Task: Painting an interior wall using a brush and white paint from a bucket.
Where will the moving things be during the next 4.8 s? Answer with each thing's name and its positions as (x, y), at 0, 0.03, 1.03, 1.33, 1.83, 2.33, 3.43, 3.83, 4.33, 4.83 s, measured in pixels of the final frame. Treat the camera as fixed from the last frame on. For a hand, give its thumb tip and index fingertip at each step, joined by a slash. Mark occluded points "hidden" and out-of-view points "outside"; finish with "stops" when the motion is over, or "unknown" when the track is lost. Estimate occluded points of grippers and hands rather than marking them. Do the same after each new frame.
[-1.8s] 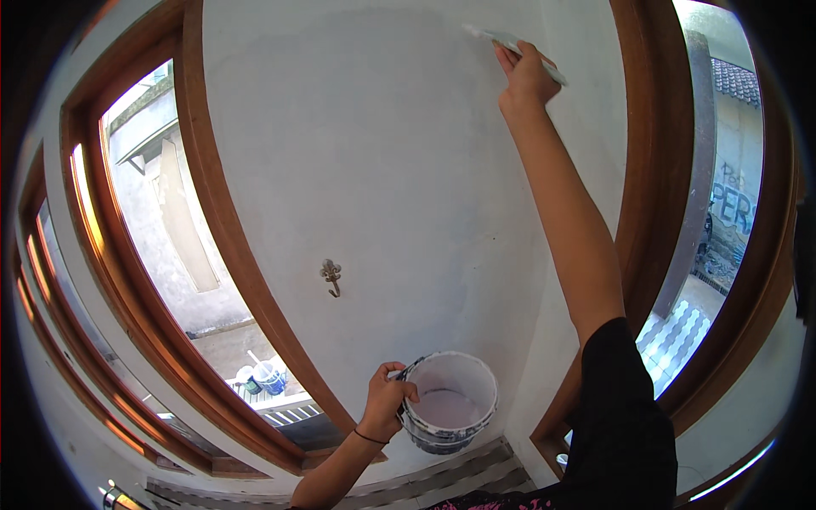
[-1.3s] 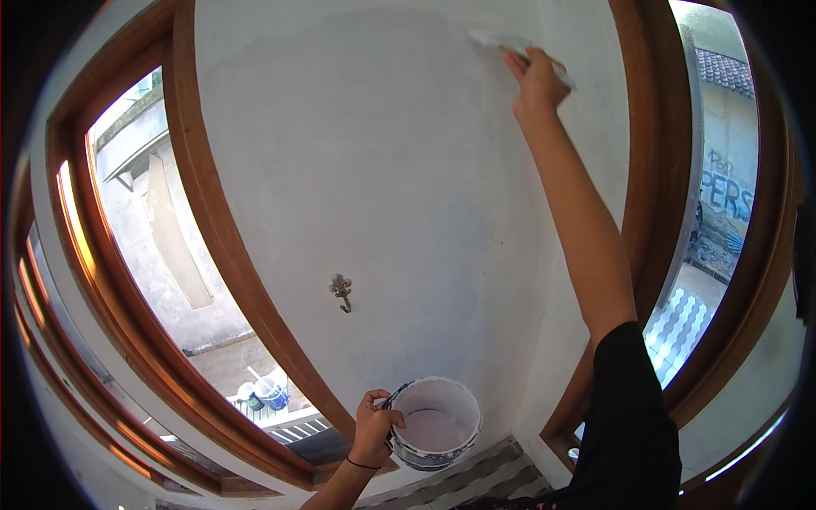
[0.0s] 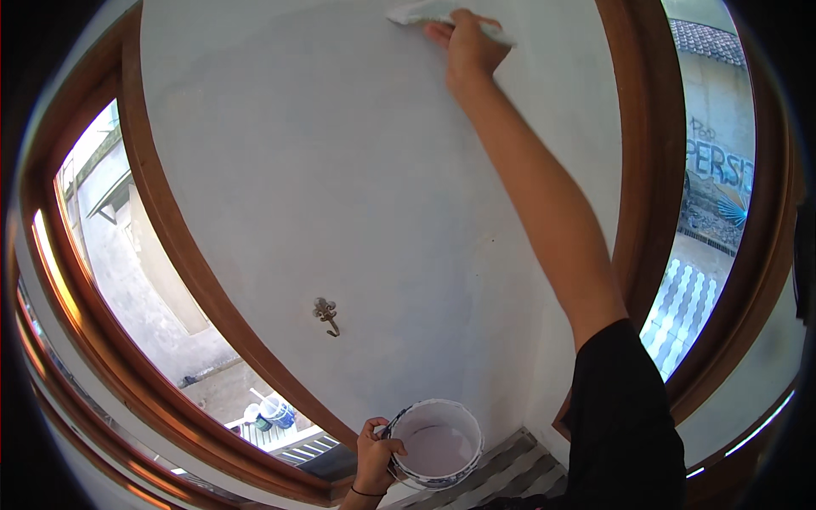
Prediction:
small white paint bucket: (435, 444) (434, 445) (440, 452) (437, 457) (443, 456) (447, 450) (452, 457) (453, 468) (462, 481) (467, 479)
wide white paint brush: (440, 14) (440, 25) (468, 23) (498, 109) (529, 94) (492, 194) (482, 159) (491, 299) (495, 305) (484, 212)
left hand: (402, 447)/(386, 422) (404, 448)/(386, 422) (408, 454)/(392, 429) (404, 460)/(388, 436) (411, 458)/(394, 433) (415, 457)/(397, 433) (424, 469)/(400, 446) (426, 476)/(404, 455) (436, 490)/(417, 470) (440, 491)/(417, 471)
right hand: (463, 15)/(472, 20) (458, 19)/(467, 24) (482, 19)/(487, 24) (513, 108)/(521, 113) (529, 104)/(535, 79) (502, 219)/(496, 202) (493, 178)/(484, 163) (500, 318)/(496, 311) (508, 307)/(495, 305) (493, 233)/(484, 225)

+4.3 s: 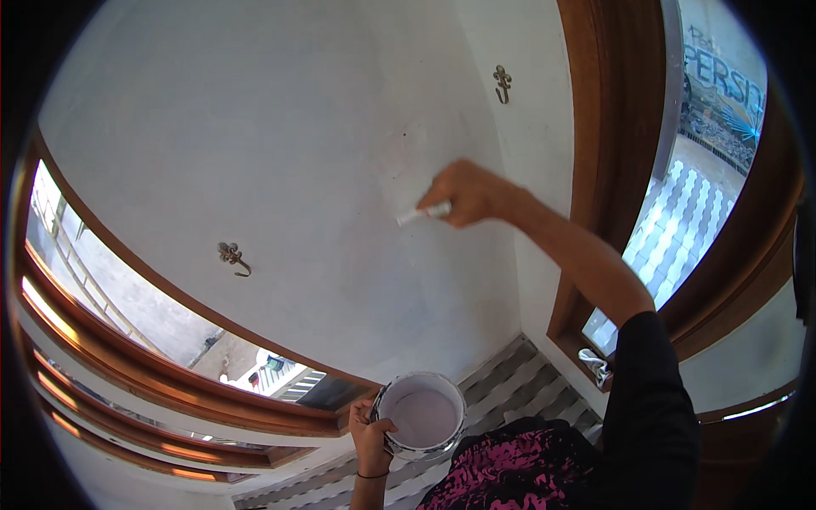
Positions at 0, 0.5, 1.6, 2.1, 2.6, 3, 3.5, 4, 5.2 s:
small white paint bucket: (420, 414) (422, 413) (439, 426) (430, 443) (436, 450) (404, 455) (370, 455) (375, 454) (423, 417)
wide white paint brush: (426, 212) (364, 106) (499, 332) (473, 424) (467, 440) (439, 421) (447, 392) (441, 394) (427, 410)
left hand: (392, 425)/(372, 403) (393, 426)/(369, 404) (415, 431)/(408, 426) (417, 450)/(409, 443) (422, 461)/(414, 458) (392, 471)/(383, 470) (361, 475)/(350, 475) (363, 473)/(353, 473) (406, 433)/(393, 433)
right hand: (443, 212)/(425, 212) (385, 129)/(367, 122) (504, 330)/(504, 326) (484, 417)/(480, 418) (476, 431)/(473, 432) (456, 409)/(451, 409) (463, 381)/(462, 381) (461, 381)/(458, 381) (421, 408)/(422, 408)

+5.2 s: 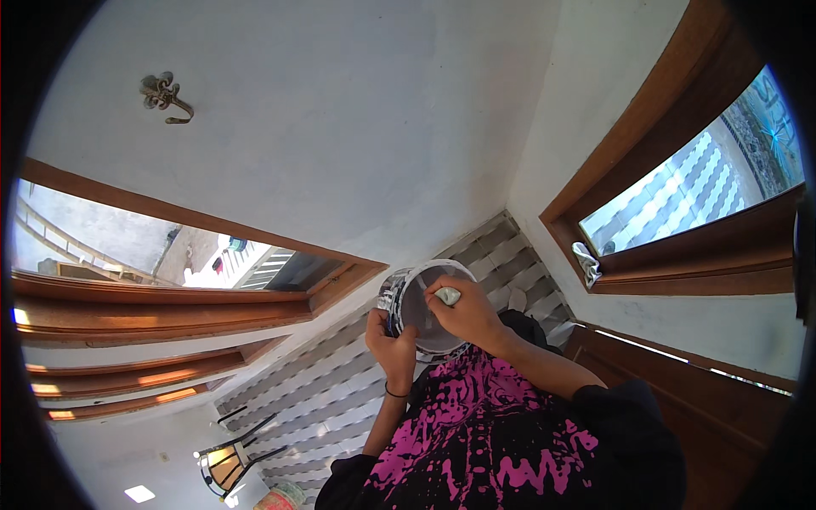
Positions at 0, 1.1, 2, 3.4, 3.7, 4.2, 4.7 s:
small white paint bucket: (428, 306) (426, 294) (426, 280) (443, 229) (419, 263) (392, 296) (384, 315)
wide white paint brush: (437, 298) (457, 286) (473, 264) (490, 51) outside (495, 105) (476, 64)
left hand: (408, 327)/(393, 327) (403, 312)/(384, 309) (399, 292)/(380, 289) (413, 248)/(395, 243) (393, 277)/(375, 274) (369, 310)/(349, 311) (362, 333)/(346, 332)
right hand: (431, 297)/(431, 296) (490, 298)/(485, 289) (509, 259)/(510, 255) (523, 64)/(530, 74) outside/(531, 3) (522, 117)/(528, 125) (493, 59)/(499, 63)

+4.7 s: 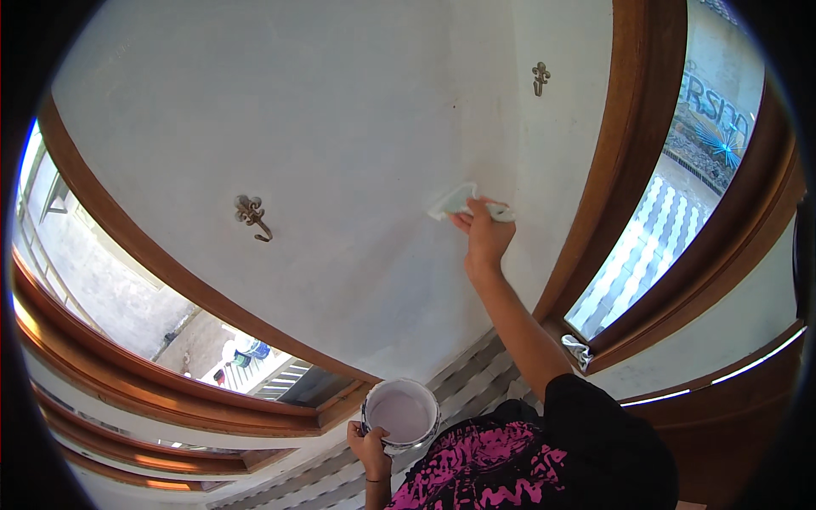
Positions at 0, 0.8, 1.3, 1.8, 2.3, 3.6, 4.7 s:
small white paint bucket: (400, 414) (394, 421) (393, 422) (393, 426) (382, 424) (371, 433) (373, 433)
wide white paint brush: (462, 204) (465, 278) (459, 223) (456, 231) (466, 292) (457, 311) (457, 302)
left hand: (381, 431)/(367, 430) (375, 441)/(360, 438) (375, 441)/(360, 442) (373, 444)/(358, 440) (365, 444)/(350, 439) (352, 454)/(336, 448) (356, 456)/(339, 451)
right hand: (473, 199)/(478, 200) (477, 278)/(483, 283) (469, 219)/(474, 219) (472, 239)/(478, 247) (473, 290)/(476, 293) (464, 310)/(468, 314) (467, 302)/(471, 304)

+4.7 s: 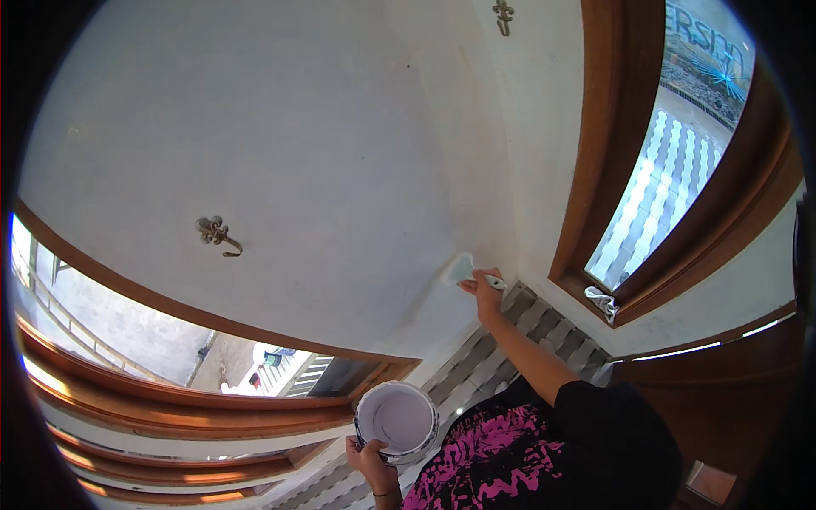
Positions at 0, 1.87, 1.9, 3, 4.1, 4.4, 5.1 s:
small white paint bucket: (395, 421) (407, 416) (407, 415) (411, 377) (414, 396) (418, 420) (416, 443)
wide white paint brush: (467, 272) (440, 152) (435, 132) hidden outside (231, 36) hidden
left hand: (381, 446)/(364, 443) (391, 436)/(381, 437) (390, 437)/(380, 438) (405, 414)/(394, 415) (403, 425)/(396, 430) (404, 441)/(397, 447) (409, 465)/(396, 460)
right hand: (477, 270)/(481, 272) (453, 138)/(453, 138) (445, 113)/(445, 114) unknown

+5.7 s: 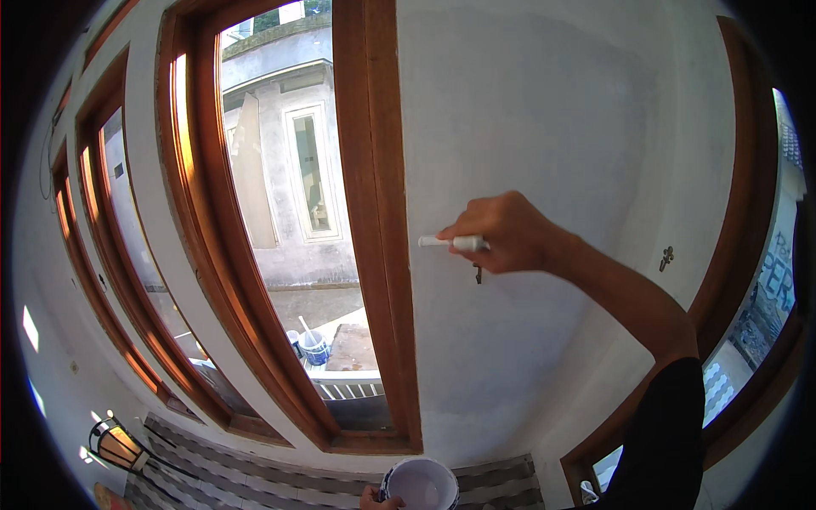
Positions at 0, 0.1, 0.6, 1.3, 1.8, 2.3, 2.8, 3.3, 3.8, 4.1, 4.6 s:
small white paint bucket: (420, 487) (421, 486) (423, 489) (420, 492) (435, 499) (476, 502) (516, 497) (524, 501) (520, 502) (517, 492) (513, 455)
wide white paint brush: (450, 242) (456, 202) (437, 48) (451, 73) (463, 244) (539, 427) (567, 480) (542, 499) (524, 490) (545, 480) (568, 428)
left hand: (395, 496)/(385, 495) (399, 495)/(389, 494) (400, 501)/(388, 500) (398, 504)/(389, 502) (411, 507)/(398, 501) (452, 509)/(437, 506) (490, 504)/(478, 502) (503, 506)/(489, 506) (497, 507)/(482, 509) (493, 498)/(478, 498) (485, 461)/(472, 456)
right hand: (466, 244)/(452, 234) (468, 214)/(460, 202) (451, 48)/(441, 35) (468, 89)/(450, 75) (463, 258)/(465, 239) (558, 408)/(548, 410) (589, 462)/(580, 465) (548, 494)/(543, 493) (526, 491)/(524, 490) (563, 471)/(557, 472) (604, 438)/(600, 430)

